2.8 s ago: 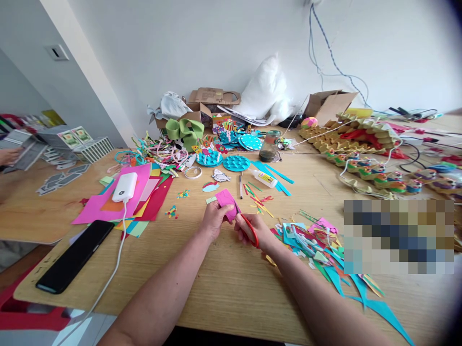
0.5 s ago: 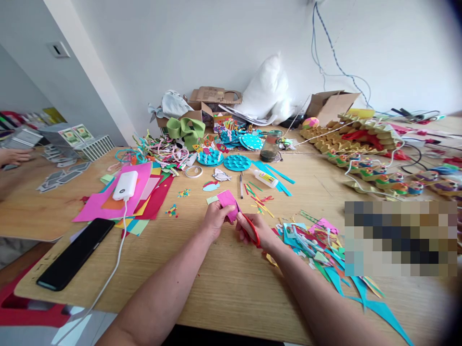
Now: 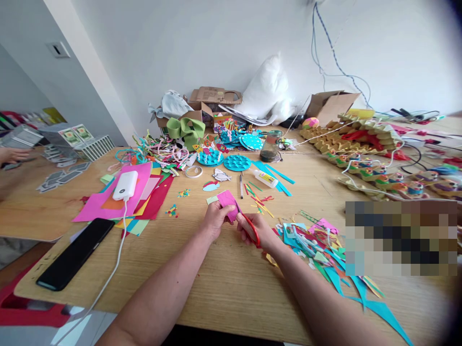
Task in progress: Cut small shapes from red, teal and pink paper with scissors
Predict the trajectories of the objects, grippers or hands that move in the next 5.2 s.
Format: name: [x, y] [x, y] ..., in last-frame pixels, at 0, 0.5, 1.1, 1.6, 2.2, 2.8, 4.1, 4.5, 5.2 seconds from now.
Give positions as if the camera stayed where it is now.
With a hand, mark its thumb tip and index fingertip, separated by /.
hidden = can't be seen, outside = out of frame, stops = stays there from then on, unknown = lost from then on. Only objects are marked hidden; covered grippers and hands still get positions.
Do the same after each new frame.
small pink paper piece: [228, 204] [228, 204] [227, 205] [227, 206] [231, 207] [232, 210] [232, 214] stops

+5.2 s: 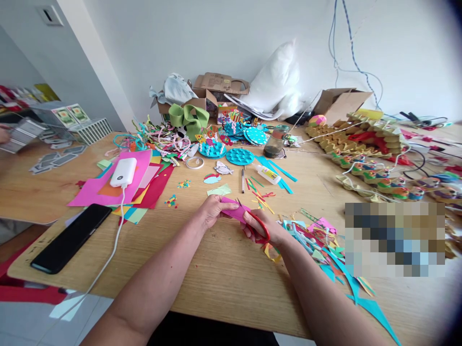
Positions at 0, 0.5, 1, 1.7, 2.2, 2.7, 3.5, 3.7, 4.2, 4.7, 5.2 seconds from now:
right hand: [241, 213]/[245, 230] [239, 214]/[245, 229] [241, 210]/[245, 229] [240, 212]/[245, 229] [240, 212]/[245, 228] [238, 216]/[245, 228] [236, 217]/[246, 229] [236, 216]/[245, 228] [236, 220]/[242, 229] stops

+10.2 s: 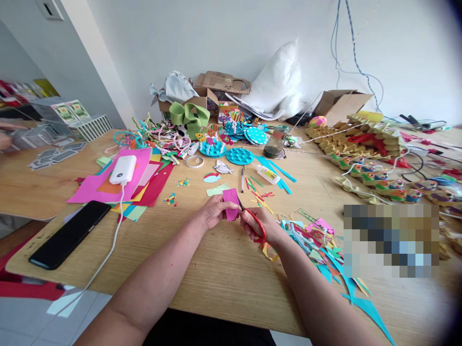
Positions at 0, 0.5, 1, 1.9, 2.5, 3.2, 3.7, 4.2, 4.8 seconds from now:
small pink paper piece: [231, 205] [235, 193] [234, 193] [235, 194] [235, 194] [237, 195] [237, 194] [237, 195] [241, 195]

